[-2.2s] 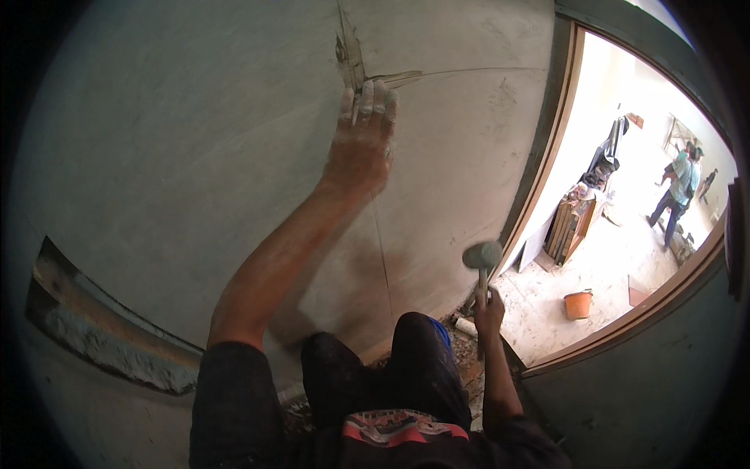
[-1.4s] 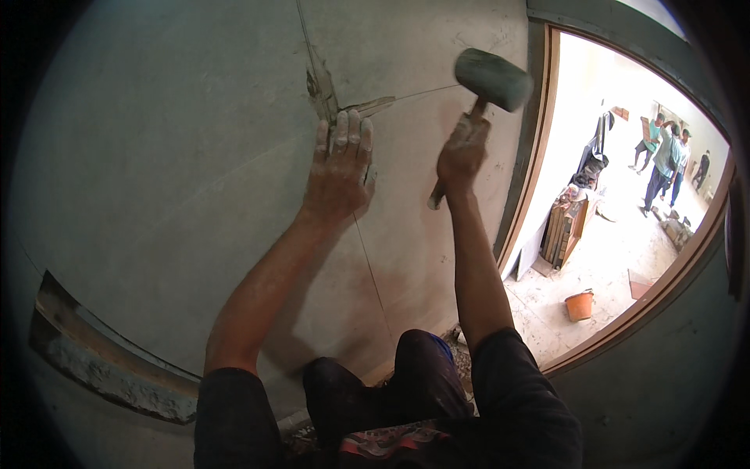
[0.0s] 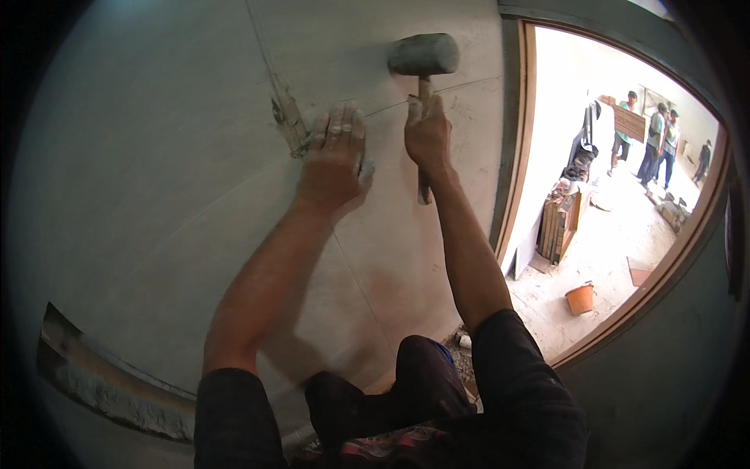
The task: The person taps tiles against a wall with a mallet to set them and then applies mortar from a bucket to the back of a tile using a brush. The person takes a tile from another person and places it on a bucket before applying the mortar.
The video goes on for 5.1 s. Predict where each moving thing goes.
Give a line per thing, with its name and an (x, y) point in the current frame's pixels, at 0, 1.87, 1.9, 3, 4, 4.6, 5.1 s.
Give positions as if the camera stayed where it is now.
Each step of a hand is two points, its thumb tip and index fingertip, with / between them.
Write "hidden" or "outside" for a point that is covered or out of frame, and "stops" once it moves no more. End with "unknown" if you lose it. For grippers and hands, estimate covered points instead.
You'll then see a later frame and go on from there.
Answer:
large grey tile with terracotta back: (629, 123) (629, 123) (629, 123) (629, 123) (629, 123) (552, 130) (549, 66)
left hand: (369, 163)/(360, 115) (292, 271)/(274, 249) (292, 272)/(273, 249) (280, 283)/(269, 264) (342, 458)/(331, 466) outside (521, 378)/(480, 343)
right hand: (412, 105)/(422, 106) (461, 396)/(461, 389) (459, 397)/(459, 390) unknown

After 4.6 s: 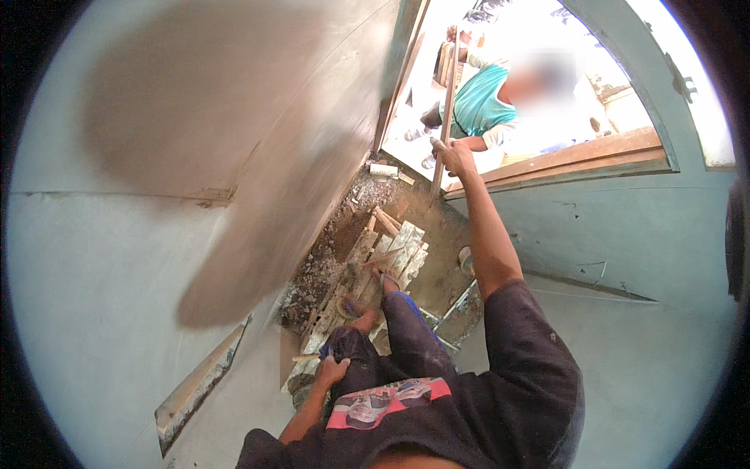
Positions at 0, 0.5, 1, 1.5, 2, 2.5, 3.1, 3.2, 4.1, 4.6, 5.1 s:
large grey tile with terracotta back: (448, 115) (451, 141) (441, 263) (372, 363) (357, 456) hidden hidden hidden hidden hidden hidden
left hand: (348, 360)/(329, 355) (413, 275)/(386, 248) (420, 288)/(413, 268) (353, 322)/(351, 304) (311, 458)/(302, 430) unknown
right hand: (435, 147)/(444, 152) (450, 169)/(451, 171) (454, 221)/(456, 235) (457, 224)/(439, 228) (391, 265)/(372, 273) (387, 221)/(369, 209) unknown

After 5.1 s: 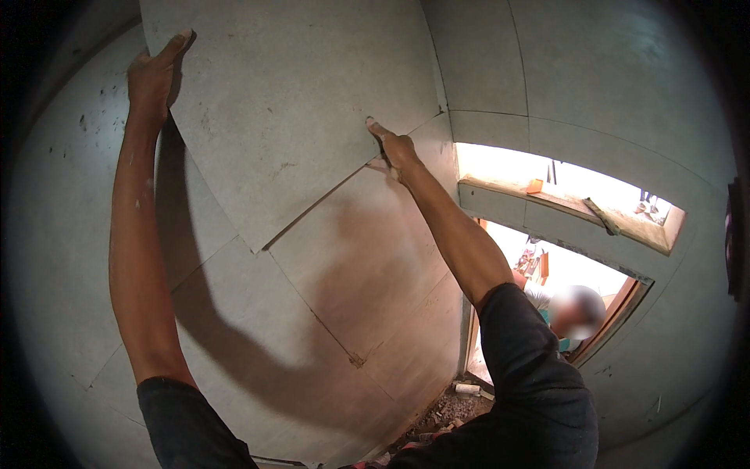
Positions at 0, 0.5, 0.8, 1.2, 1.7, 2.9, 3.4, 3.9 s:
left hand: (193, 33)/(175, 46) (199, 22)/(185, 31) (198, 25)/(181, 34) (195, 29)/(176, 39) (193, 29)/(173, 44) (201, 22)/(187, 29) (209, 15)/(164, 28) (210, 19)/(162, 20)
right hand: (366, 121)/(371, 139) (364, 119)/(374, 140) (368, 115)/(378, 139) (367, 120)/(379, 145) (386, 128)/(405, 147) (419, 64)/(442, 65) (421, 62)/(445, 65) (426, 62)/(451, 67)

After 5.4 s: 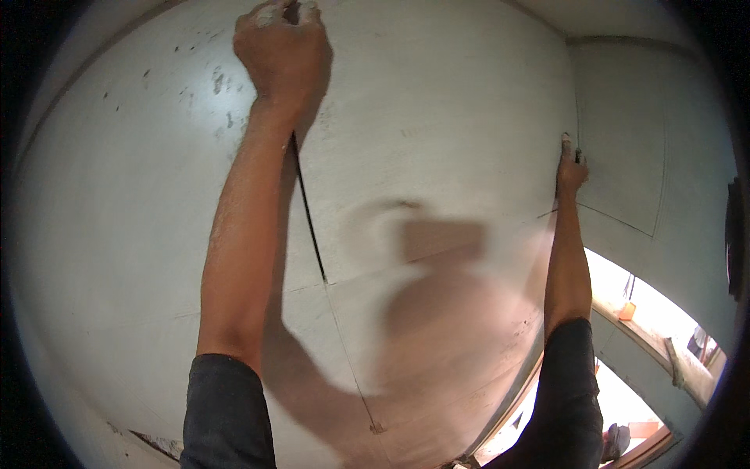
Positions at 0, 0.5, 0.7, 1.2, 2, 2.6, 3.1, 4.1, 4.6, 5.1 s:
large grey tile with terracotta back: (439, 123) (442, 130) (441, 125) (448, 125) (446, 122) (448, 118) (447, 121) (482, 155) (533, 177) (394, 296)
left hand: (326, 3)/outside (310, 5)/outside (314, 3)/outside (326, 3)/(329, 6) outside (328, 14)/outside (332, 7)/outside unknown
right hand: (561, 139)/(581, 154) (564, 137)/(580, 151) (563, 137)/(583, 152) (567, 137)/(583, 154) (566, 138)/(580, 156) (562, 137)/(583, 155) (565, 137)/(584, 154) (629, 147)/(625, 154) (695, 201)/(703, 181) (609, 351)/(623, 319)

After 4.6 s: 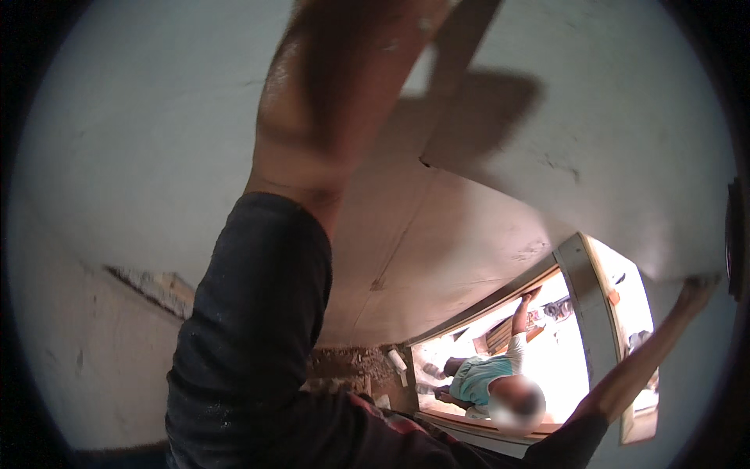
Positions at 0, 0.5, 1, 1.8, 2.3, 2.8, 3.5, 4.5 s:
large grey tile with terracotta back: (598, 129) (445, 156) (223, 303) (257, 420) (272, 416) (242, 418) (247, 415) (248, 414)
right hand: (701, 270)/(714, 266) (608, 310)/(625, 293) (503, 314)/(519, 287) (277, 412)/(275, 400) (282, 410)/(277, 405) (267, 411)/(258, 410) (273, 412)/(267, 413) (245, 385)/(240, 378)

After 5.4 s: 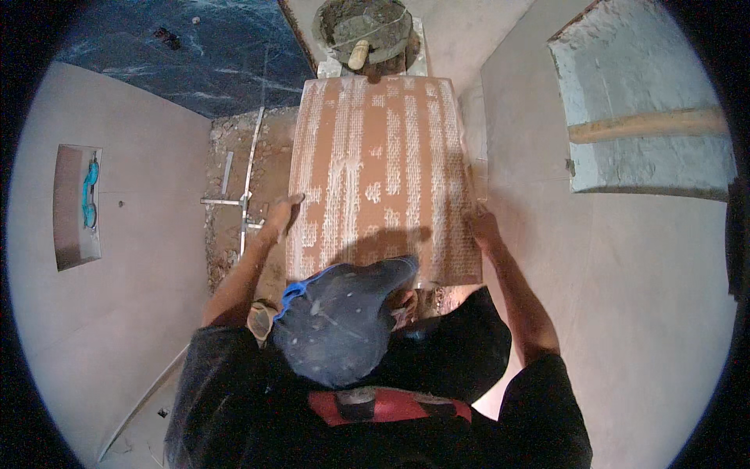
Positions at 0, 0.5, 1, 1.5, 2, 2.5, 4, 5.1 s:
mortar bucket: (363, 30) (363, 30) (363, 30) (358, 20) (373, 32) (365, 93) (364, 149) (354, 144)
trowel with wooden handle: (361, 49) (361, 49) (361, 49) (361, 49) (406, 24) (439, 122) (413, 203) (390, 169)
left hand: (302, 199)/(306, 206) (313, 204)/(315, 211) (326, 102)/(302, 88) (350, 32)/(323, 47) (348, 30)/(343, 33) (341, 76)/(340, 65) (358, 121)/(358, 114) (344, 123)/(346, 109)
right hand: (465, 216)/(462, 210) (456, 215)/(460, 207) (414, 127)/(423, 115) (373, 44)/(367, 49) (435, 31)/(418, 39) (457, 151)/(461, 122) (420, 217)/(420, 213) (399, 191)/(393, 164)

